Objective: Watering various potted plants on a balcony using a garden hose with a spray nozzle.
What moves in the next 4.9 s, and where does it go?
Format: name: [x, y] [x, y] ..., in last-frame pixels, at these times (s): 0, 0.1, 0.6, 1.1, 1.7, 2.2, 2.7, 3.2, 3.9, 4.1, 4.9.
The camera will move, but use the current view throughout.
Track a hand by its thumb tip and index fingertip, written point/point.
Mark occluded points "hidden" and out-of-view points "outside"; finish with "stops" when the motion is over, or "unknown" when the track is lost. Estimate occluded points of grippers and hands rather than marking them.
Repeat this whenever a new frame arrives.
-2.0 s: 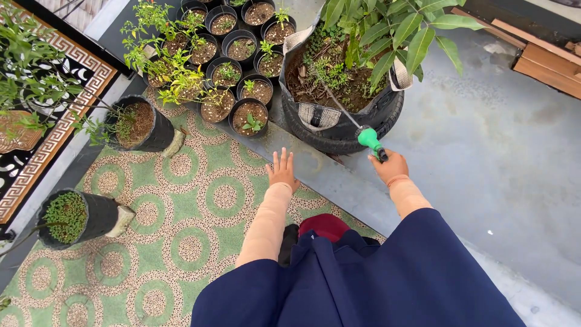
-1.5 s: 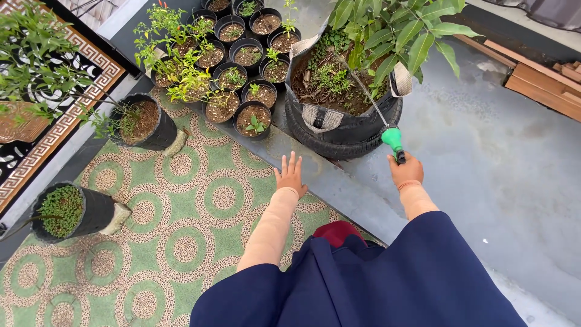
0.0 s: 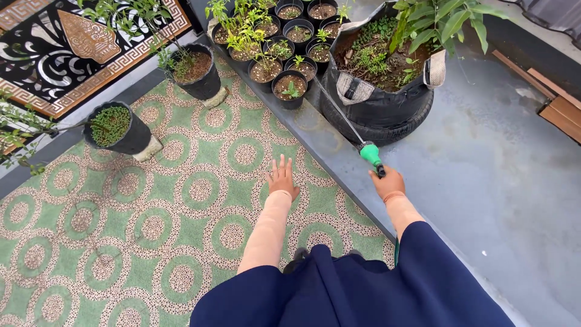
green spray nozzle on garden hose: [372, 156] [372, 156] [367, 162] [363, 164] [363, 165] [366, 162] [367, 162] [359, 163] stops
right hand: [368, 171]/[376, 170] [368, 170]/[375, 170] [366, 177]/[373, 175] [363, 179]/[369, 179] [362, 180]/[369, 181] [363, 177]/[371, 181] [365, 177]/[371, 178] [357, 178]/[362, 182] stops

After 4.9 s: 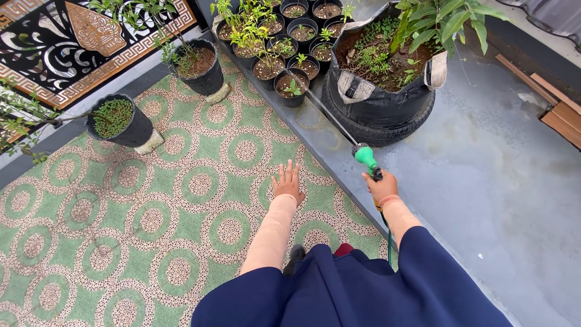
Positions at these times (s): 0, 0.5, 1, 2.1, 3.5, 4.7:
green spray nozzle on garden hose: [367, 159] [366, 159] [365, 158] [364, 156] [360, 155] [352, 148]
left hand: [302, 194]/[296, 162] [303, 194]/[297, 162] [303, 194]/[298, 161] [303, 193]/[298, 161] [302, 189]/[297, 157] [297, 179]/[296, 161]
right hand: [362, 174]/[368, 179] [362, 175]/[368, 181] [360, 175]/[364, 180] [360, 173]/[364, 178] [355, 172]/[359, 176] [349, 165]/[353, 170]

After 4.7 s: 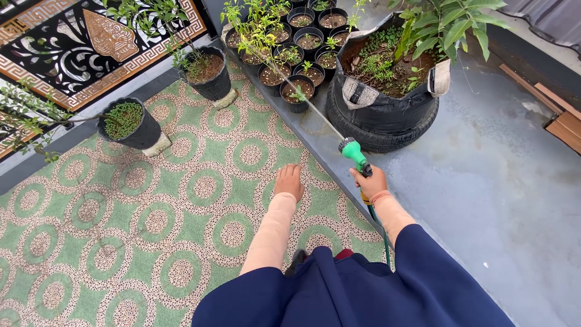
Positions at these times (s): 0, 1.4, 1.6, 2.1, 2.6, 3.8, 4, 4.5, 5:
green spray nozzle on garden hose: [354, 153] [360, 147] [355, 147] [349, 144] [347, 145] [344, 144] stops
left hand: [299, 183]/[299, 165] [354, 176]/[349, 160] [352, 169]/[354, 167] [362, 170]/[355, 157] [359, 171]/[354, 161] [358, 173]/[350, 158] stops
right hand: [351, 170]/[355, 175] [353, 161]/[357, 166] [349, 162]/[351, 167] [342, 162]/[345, 161] [341, 162]/[343, 162] stops

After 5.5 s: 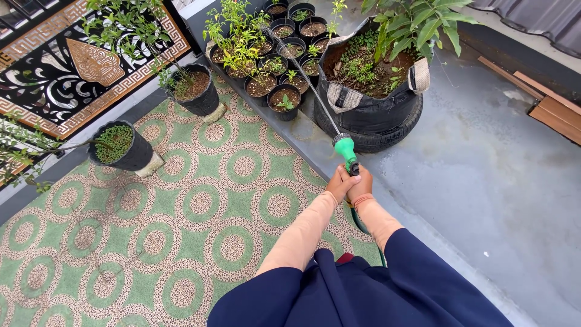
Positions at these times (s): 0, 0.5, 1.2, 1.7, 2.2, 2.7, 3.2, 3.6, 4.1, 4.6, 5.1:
green spray nozzle on garden hose: [346, 150] [347, 150] [350, 150] [350, 151] [353, 152] [355, 152] [358, 153] [360, 152] [360, 152] stops
left hand: [359, 177]/[353, 163] [360, 177]/[355, 164] [362, 176]/[357, 163] [363, 177]/[358, 167] [365, 177]/[359, 170] [367, 177]/[361, 169] [367, 177]/[364, 171] [367, 176]/[365, 171] [367, 175]/[369, 168] [369, 176]/[372, 170] [373, 175]/[376, 170]
right hand: [339, 167]/[342, 167] [340, 167]/[343, 167] [343, 167]/[346, 167] [344, 168]/[347, 168] [345, 169]/[348, 170] [347, 168]/[350, 169] [349, 170]/[353, 171] [350, 169]/[354, 170] [350, 168]/[355, 169] stops

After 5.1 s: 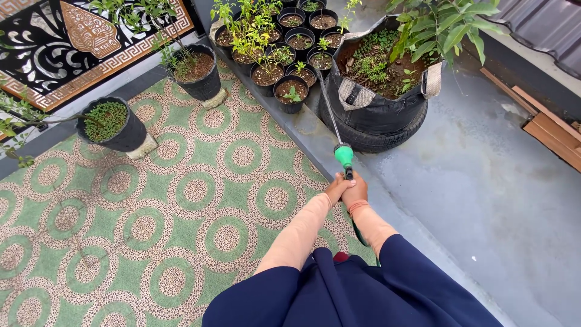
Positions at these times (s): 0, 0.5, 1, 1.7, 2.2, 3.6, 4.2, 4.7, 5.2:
green spray nozzle on garden hose: [345, 158] [347, 160] [352, 154] [355, 150] [371, 160] [389, 176] [382, 179] [385, 183] [388, 187]
left hand: [355, 180]/[356, 175] [357, 180]/[358, 177] [358, 178]/[358, 169] [359, 175]/[360, 166] [373, 185]/[373, 177] [400, 200]/[391, 190] [400, 204]/[386, 191] [401, 208]/[388, 197] [408, 213]/[389, 197]
right hand: [336, 174]/[341, 174] [339, 175]/[342, 176] [342, 170]/[346, 171] [343, 165]/[348, 167] [357, 175]/[360, 176] [384, 192]/[383, 190] [382, 196]/[381, 195] [382, 199]/[381, 199] [384, 202]/[382, 201]

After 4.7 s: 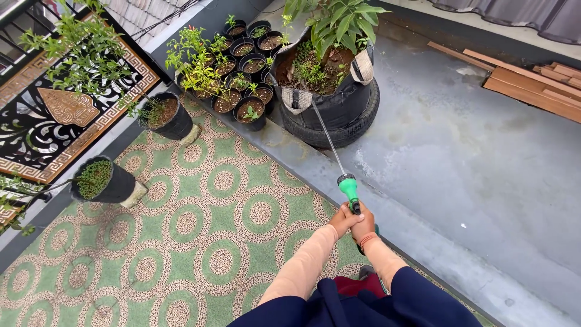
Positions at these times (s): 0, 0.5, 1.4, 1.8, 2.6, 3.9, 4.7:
green spray nozzle on garden hose: [350, 190] [353, 194] [360, 191] [364, 188] [357, 184] [356, 182] [355, 178]
right hand: [342, 206]/[343, 206] [346, 209]/[347, 208] [351, 205]/[354, 204] [352, 201]/[355, 201] [345, 198]/[351, 203] [343, 197]/[350, 199] [343, 194]/[350, 198]

